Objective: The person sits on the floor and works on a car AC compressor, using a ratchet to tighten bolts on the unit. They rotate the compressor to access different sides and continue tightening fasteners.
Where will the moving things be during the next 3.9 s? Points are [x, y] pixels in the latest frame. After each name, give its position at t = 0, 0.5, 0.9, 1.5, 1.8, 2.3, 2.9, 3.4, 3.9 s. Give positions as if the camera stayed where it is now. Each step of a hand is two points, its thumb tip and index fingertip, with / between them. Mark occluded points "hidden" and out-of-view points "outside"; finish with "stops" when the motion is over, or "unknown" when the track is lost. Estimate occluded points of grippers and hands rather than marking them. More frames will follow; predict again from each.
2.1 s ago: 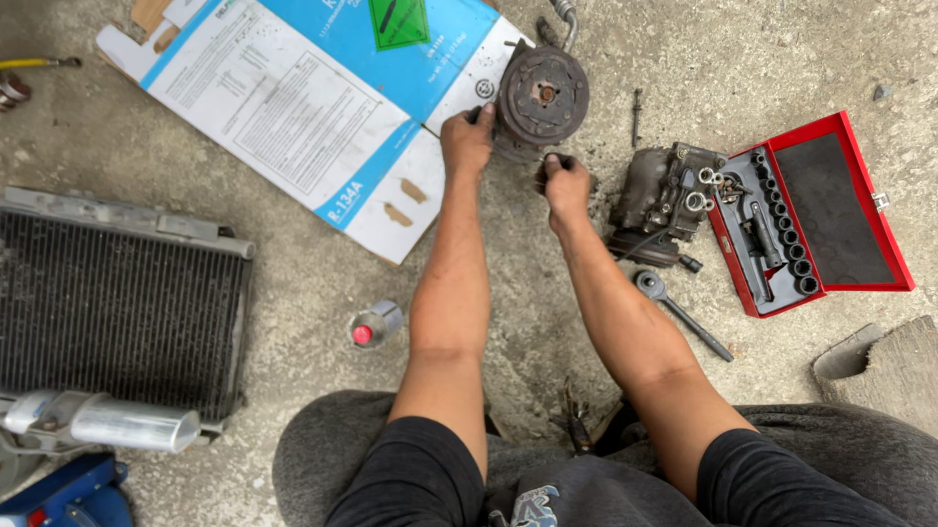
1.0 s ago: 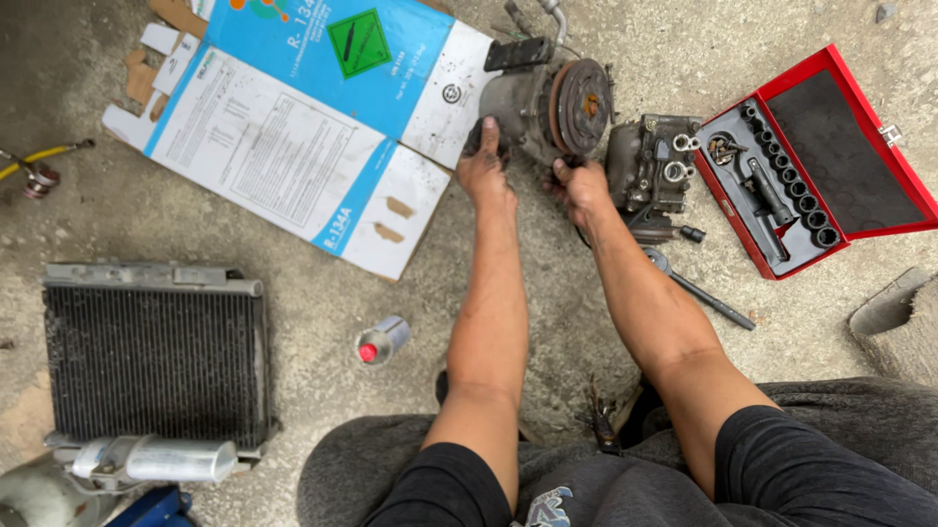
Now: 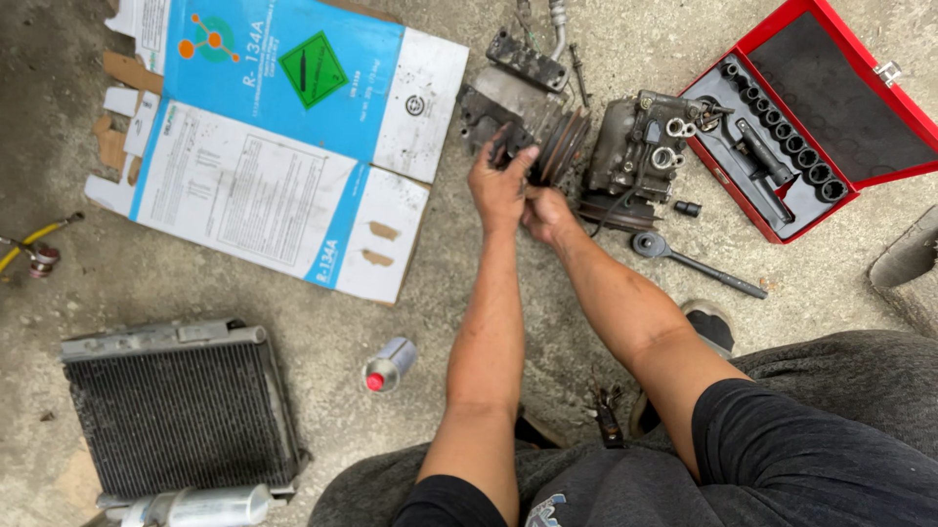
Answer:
grey AC compressor with green sticker and hose fittings: [523, 114] [520, 115] [520, 113] [525, 110] [517, 117] [521, 114] [529, 114] [540, 123] [442, 162]
left hand: [536, 142]/[511, 116] [532, 150]/[505, 129] [535, 143]/[507, 126] [541, 141]/[515, 128] [534, 151]/[509, 140] [542, 158]/[512, 133] [543, 146]/[524, 123] [553, 112]/[530, 88] [380, 131]/[355, 122]
right hand: [509, 171]/[502, 159] [509, 172]/[503, 158] [512, 171]/[492, 171] [517, 150]/[494, 155] [516, 160]/[492, 161] [527, 165]/[502, 164] [533, 166]/[510, 166] [542, 180]/[532, 177] [449, 142]/[466, 161]

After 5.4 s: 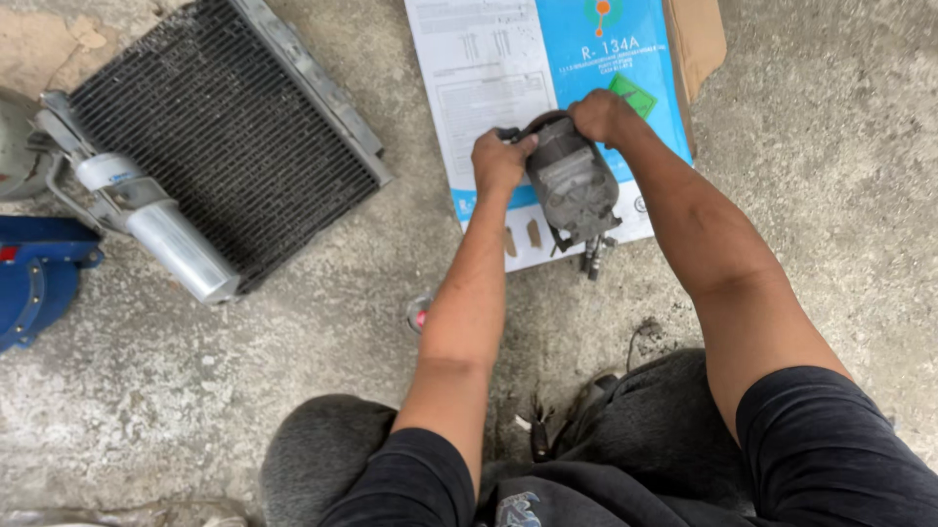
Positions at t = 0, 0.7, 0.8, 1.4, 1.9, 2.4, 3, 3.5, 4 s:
left hand: [535, 137]/[514, 136] [529, 127]/[525, 134] [532, 130]/[523, 135] [552, 131]/[536, 131] [555, 140]/[541, 121] [540, 119]/[527, 159] stops
right hand: [575, 113]/[575, 125] [577, 114]/[576, 116] [584, 111]/[582, 121] [599, 112]/[595, 124] [594, 109]/[594, 130] [590, 104]/[599, 134] [590, 100]/[606, 137] [601, 108]/[600, 132] [603, 102]/[599, 122]

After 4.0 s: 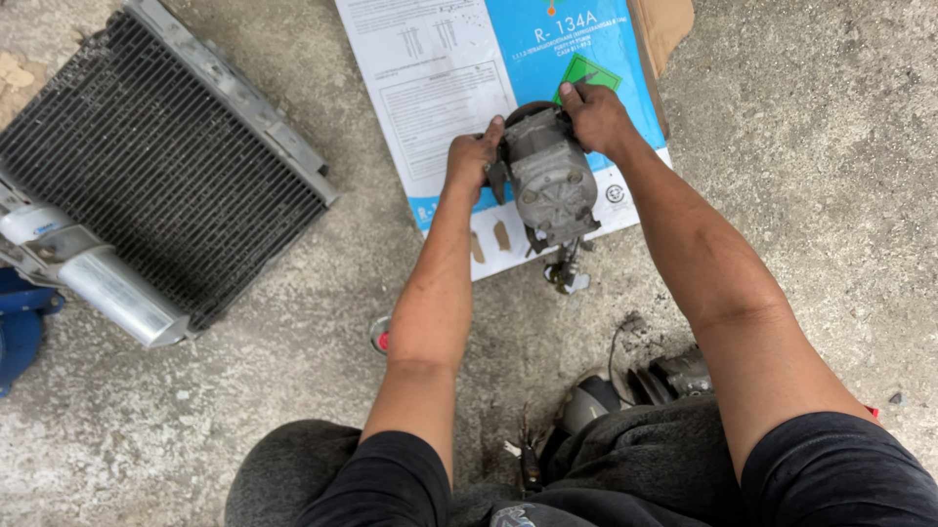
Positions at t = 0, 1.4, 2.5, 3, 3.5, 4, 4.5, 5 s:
long steel bolt: hidden [719, 308] [718, 267] [635, 134] [626, 126] [599, 144] hidden hidden
left hand: [502, 113]/[501, 155] [496, 121]/[507, 147] [508, 120]/[515, 150] [510, 116]/[518, 148] [513, 113]/[518, 156] stops
right hand: [565, 87]/[565, 108] [724, 257]/[751, 273] [711, 266]/[734, 251] [629, 138]/[685, 106] [625, 130]/[659, 107] [606, 130]/[611, 141] [602, 123]/[610, 151] [596, 124]/[604, 150]

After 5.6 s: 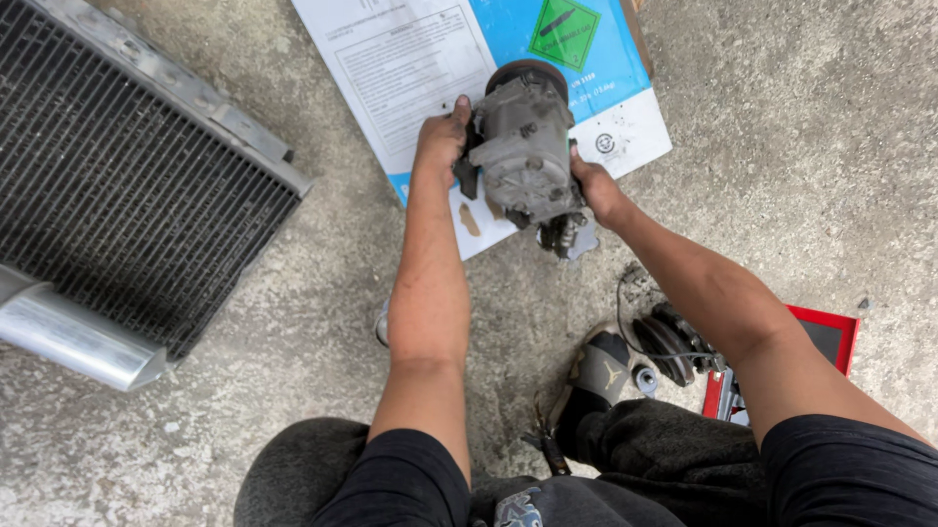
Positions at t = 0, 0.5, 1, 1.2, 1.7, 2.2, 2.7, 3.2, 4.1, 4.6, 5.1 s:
grey AC compressor with green sticker and hose fittings: [525, 146] [572, 167] [533, 196] [519, 205] [532, 216] [544, 227] [530, 230] [523, 221] [521, 208] [505, 193] [450, 186]
left hand: [470, 89]/[477, 125] [515, 139]/[532, 140] [466, 191]/[474, 176] [476, 141]/[463, 118] [542, 146]/[524, 127] [573, 181]/[562, 158] [535, 197]/[515, 191] [515, 195]/[490, 188] [506, 183]/[494, 157] [487, 175]/[486, 169] [399, 155]/[419, 150]
right hand: [570, 139]/[547, 165] [611, 169]/[653, 173] [585, 203]/[585, 178] [554, 213]/[540, 206] [540, 256]/[546, 246] [526, 286]/[530, 284] [533, 253]/[554, 251] [532, 251]/[568, 223] [592, 199]/[581, 198] [571, 169]/[559, 168] [520, 156]/[519, 148]

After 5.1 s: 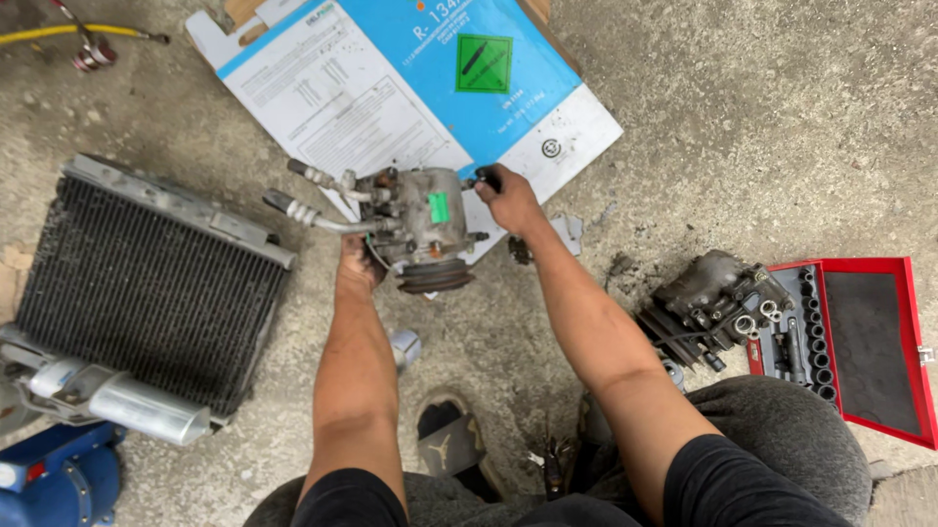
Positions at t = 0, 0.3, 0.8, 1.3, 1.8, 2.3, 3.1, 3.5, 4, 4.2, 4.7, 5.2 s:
grey AC compressor with green sticker and hose fittings: [422, 222] [438, 222] [441, 210] [447, 212] [447, 211] [451, 207] [437, 212] [432, 214] [430, 216] [427, 214] [414, 215] [400, 219]
ratchet wrench with black handle: [673, 375] [673, 375] [673, 375] [673, 375] [673, 375] [673, 375] [673, 375] [698, 407] [692, 399] [684, 393] [677, 388] [676, 389]
small black socket: [714, 362] [714, 362] [714, 362] [714, 362] [714, 362] [714, 362] [714, 362] [690, 368] [668, 375] stops
left hand: [370, 208]/[390, 199] [376, 210]/[395, 201] [382, 191]/[403, 187] [373, 195]/[402, 183] [385, 189]/[415, 184] [398, 181]/[417, 184] [404, 196]/[422, 183] [388, 198]/[407, 184] [385, 200]/[402, 188] [380, 201]/[398, 189] [364, 204]/[384, 194] [345, 207]/[374, 195]
right hand: [474, 179]/[477, 171] [484, 181]/[493, 176] [472, 153]/[487, 168] [481, 183]/[493, 178] [491, 196]/[503, 214] [492, 212]/[502, 230] [718, 320]/[762, 330] [696, 381]/[716, 357] [669, 392]/[688, 382] [660, 388]/[686, 386] [657, 381]/[684, 385] [663, 390]/[690, 393]

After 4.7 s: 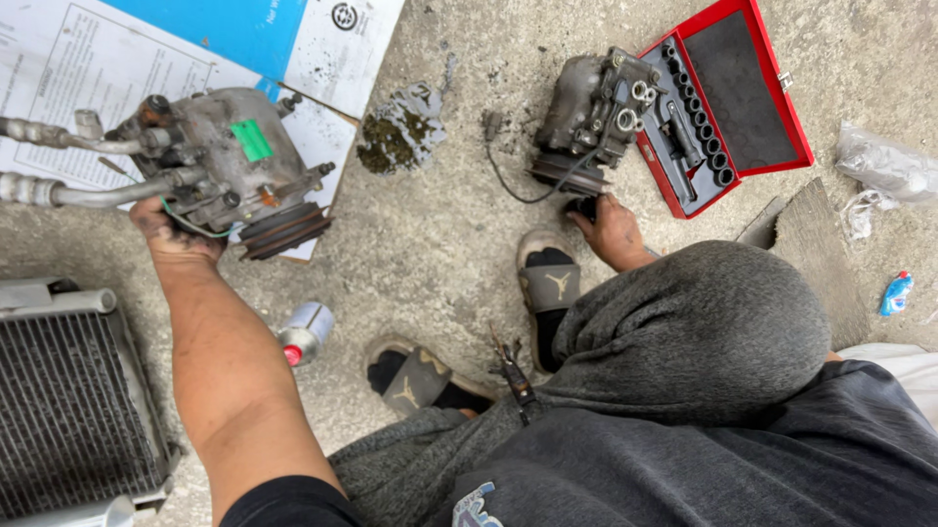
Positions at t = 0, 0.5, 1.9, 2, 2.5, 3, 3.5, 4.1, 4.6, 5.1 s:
grey AC compressor with green sticker and hose fittings: [234, 164] [222, 176] [269, 135] [268, 136] [271, 134] [277, 135] [274, 135] [270, 133] [272, 119] [274, 120]
ratchet wrench with black handle: [592, 214] [590, 213] [594, 233] [586, 239] [553, 234] [543, 223] [517, 214] [479, 138] [349, 141] [387, 209]
small black socket: [577, 206] [580, 210] [567, 216] [558, 218] [519, 169] [525, 139] [516, 119] [469, 143] [316, 45] [372, 129]
left hand: [159, 178]/[181, 156] [140, 193]/[171, 162] [210, 138]/[207, 125] [208, 138]/[206, 127] [212, 138]/[212, 121] [220, 143]/[219, 121] [217, 143]/[219, 119] [214, 136]/[216, 113] [203, 112]/[212, 112] [208, 115]/[217, 113]
right hand: [574, 216]/[599, 207] [583, 222]/[607, 212] [587, 224]/[584, 207] [578, 226]/[569, 211] [538, 194]/[509, 162] [577, 130]/[520, 143] [540, 112]/[494, 119] [491, 134]/[488, 100] [349, 59]/[344, 38] [401, 90]/[390, 112]

